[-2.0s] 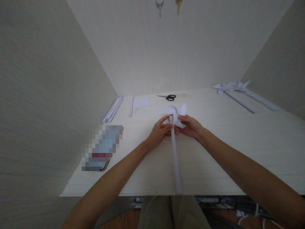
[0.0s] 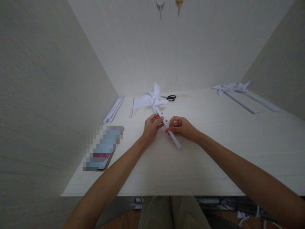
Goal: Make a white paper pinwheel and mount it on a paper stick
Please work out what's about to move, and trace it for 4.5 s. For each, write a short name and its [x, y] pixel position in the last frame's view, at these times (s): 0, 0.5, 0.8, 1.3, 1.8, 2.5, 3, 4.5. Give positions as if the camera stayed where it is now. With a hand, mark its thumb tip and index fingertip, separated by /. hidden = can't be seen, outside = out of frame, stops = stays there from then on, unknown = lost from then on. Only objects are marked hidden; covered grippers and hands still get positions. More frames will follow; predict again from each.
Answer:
white paper pinwheel on a paper stick: [160, 114] [160, 115] [160, 115] [161, 115] [163, 118] [158, 115] [172, 102] [215, 97]
left hand: [164, 118]/[162, 114] [164, 117]/[161, 116] [164, 117]/[160, 116] [165, 118]/[161, 117] [167, 120]/[164, 118] [163, 118]/[161, 118] [162, 124]/[160, 118] [166, 123]/[162, 117]
right hand: [167, 129]/[171, 126] [168, 129]/[171, 127] [168, 129]/[171, 127] [166, 130]/[171, 127] [166, 131]/[173, 131] [166, 127]/[169, 126] [180, 113]/[183, 112] [219, 103]/[220, 103]

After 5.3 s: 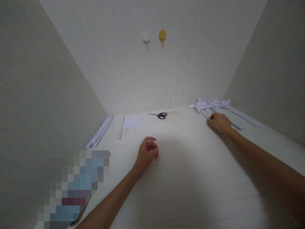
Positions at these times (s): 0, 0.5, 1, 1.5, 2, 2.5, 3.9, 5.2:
left hand: [159, 150]/[155, 141] [159, 150]/[157, 143] [158, 151]/[157, 146] [157, 152]/[157, 147] [159, 152]/[158, 149] [159, 152]/[157, 149] [134, 124]/[136, 123] [135, 125]/[137, 124]
right hand: [210, 120]/[210, 120] [209, 121]/[211, 121] [207, 112]/[210, 114] [168, 134]/[173, 137] [162, 146]/[166, 149] [162, 146]/[165, 148] [139, 123]/[141, 123] [140, 125]/[140, 126]

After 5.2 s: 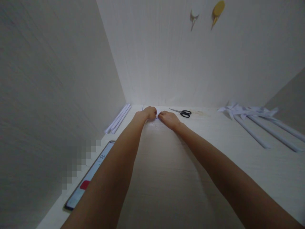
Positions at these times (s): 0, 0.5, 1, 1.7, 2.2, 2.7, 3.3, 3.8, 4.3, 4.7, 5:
white square paper sheet: [156, 116] [157, 115] [156, 114] [157, 114] [157, 115] [157, 115] [158, 114] [158, 111] [162, 91] [191, 106] [238, 146]
left hand: [155, 117]/[156, 116] [153, 117]/[156, 115] [151, 119]/[157, 112] [152, 116]/[157, 113] [154, 116]/[156, 113] [154, 116]/[156, 112] [153, 115]/[155, 114] [152, 113]/[156, 109] [158, 95]/[160, 86] [172, 107]/[167, 99] [185, 130]/[180, 125]
right hand: [161, 118]/[160, 119] [161, 117]/[160, 118] [161, 116]/[161, 118] [161, 115]/[160, 117] [161, 116]/[161, 117] [160, 116]/[160, 117] [162, 118]/[162, 117] [166, 123]/[164, 123] [167, 124]/[165, 122] [185, 118]/[183, 117] [202, 145]/[203, 148]

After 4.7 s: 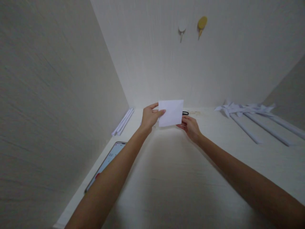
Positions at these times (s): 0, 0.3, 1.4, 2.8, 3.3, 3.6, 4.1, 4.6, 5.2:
white square paper sheet: [171, 113] [181, 132] [176, 145] [192, 147] [189, 151] stops
left hand: [166, 111]/[162, 104] [176, 130]/[174, 125] [171, 143]/[169, 138] [199, 184]/[192, 154] [188, 182]/[192, 161] [187, 181]/[192, 162] [184, 181]/[191, 164] unknown
right hand: [180, 119]/[178, 118] [190, 142]/[193, 145] [194, 152]/[187, 146] [201, 143]/[205, 132] [202, 152]/[192, 148] [203, 158]/[192, 154] [203, 160]/[193, 157] [202, 166]/[193, 161] [204, 164]/[192, 161]

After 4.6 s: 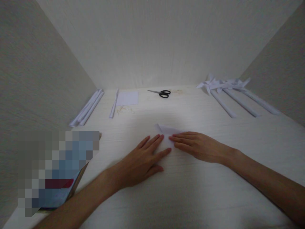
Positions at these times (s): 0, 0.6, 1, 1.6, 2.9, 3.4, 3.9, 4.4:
white square paper sheet: [167, 135] [167, 135] [167, 135] [172, 140] [170, 145] [170, 143] [170, 146] [171, 146]
right hand: [181, 149]/[172, 146] [183, 148]/[171, 146] [184, 146]/[170, 145] [186, 139]/[172, 130] [184, 152]/[171, 142] [183, 149]/[170, 139] [180, 145]/[172, 143] [182, 143]/[170, 129]

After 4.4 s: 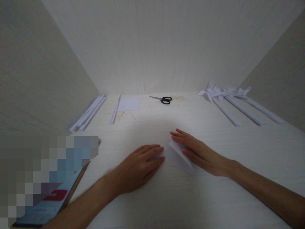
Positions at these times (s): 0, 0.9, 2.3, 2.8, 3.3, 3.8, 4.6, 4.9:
right hand: [185, 152]/[173, 137] [181, 165]/[166, 155] unknown

